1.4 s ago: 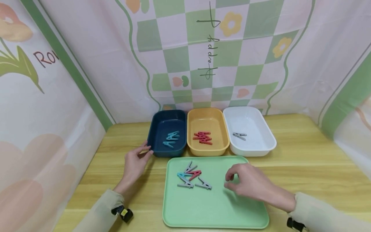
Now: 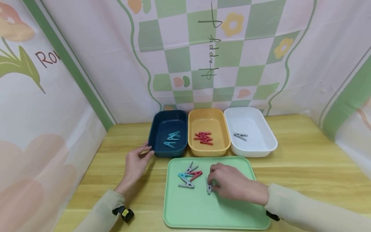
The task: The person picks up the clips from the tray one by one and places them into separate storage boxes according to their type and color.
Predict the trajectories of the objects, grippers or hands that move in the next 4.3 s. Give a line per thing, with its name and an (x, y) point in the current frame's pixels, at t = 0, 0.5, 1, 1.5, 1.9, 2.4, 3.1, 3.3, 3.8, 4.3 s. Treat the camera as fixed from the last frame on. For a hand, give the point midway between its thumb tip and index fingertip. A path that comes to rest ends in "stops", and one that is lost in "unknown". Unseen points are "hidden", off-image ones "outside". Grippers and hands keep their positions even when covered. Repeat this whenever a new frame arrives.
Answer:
gray clothespin: (209, 187) (211, 185) (212, 184) (216, 184) (218, 184) (219, 184) (220, 184) (221, 184) (222, 183) (223, 181)
right hand: (218, 187) (220, 183) (223, 183) (229, 185) (232, 185) (232, 185) (233, 185) (234, 184) (235, 183) (235, 178)

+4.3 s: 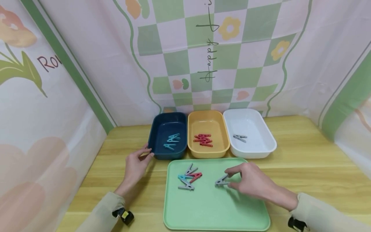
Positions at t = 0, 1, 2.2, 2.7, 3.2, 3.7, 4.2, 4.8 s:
gray clothespin: (223, 182) (226, 165) (239, 130) (243, 126) (244, 126) (242, 128) (241, 133) (238, 136)
right hand: (234, 179) (238, 164) (251, 129) (255, 126) (256, 125) (254, 127) (252, 132) (249, 135)

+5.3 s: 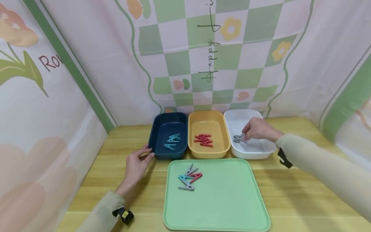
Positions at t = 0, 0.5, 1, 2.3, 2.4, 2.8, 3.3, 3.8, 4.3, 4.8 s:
gray clothespin: (239, 138) (241, 147) stops
right hand: (250, 137) (256, 128) (260, 130) (255, 165) (254, 167) (250, 174) (243, 179) (232, 183) (223, 185) (212, 182)

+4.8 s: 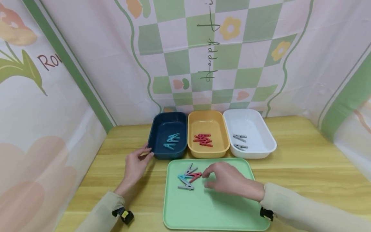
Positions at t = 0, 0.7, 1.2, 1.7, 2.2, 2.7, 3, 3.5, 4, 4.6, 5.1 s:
red clothespin: (195, 176) (197, 178) (205, 179) (207, 179) (211, 179) (212, 179) (214, 178) (216, 177) (217, 175) (220, 164) (219, 149)
right hand: (211, 181) (207, 178) (217, 182) (219, 182) (221, 183) (222, 182) (223, 180) (225, 179) (226, 177) (230, 166) (231, 151)

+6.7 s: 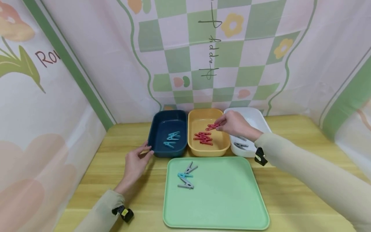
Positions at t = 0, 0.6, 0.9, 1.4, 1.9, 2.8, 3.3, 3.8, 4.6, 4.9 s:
right hand: (223, 127) (218, 126) (217, 125) (219, 126) (220, 123) (229, 143) (233, 157) (234, 173) (233, 184) (228, 182)

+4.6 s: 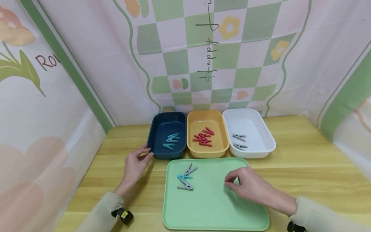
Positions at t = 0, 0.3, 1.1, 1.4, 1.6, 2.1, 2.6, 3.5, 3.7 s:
gray clothespin: (190, 171) (190, 171) (190, 171) (190, 171) (190, 171) (195, 174) (196, 174) (203, 177) (203, 176)
right hand: (232, 184) (227, 183) (207, 173) (200, 172) (200, 173) (210, 177) (206, 174) (217, 178) (217, 179)

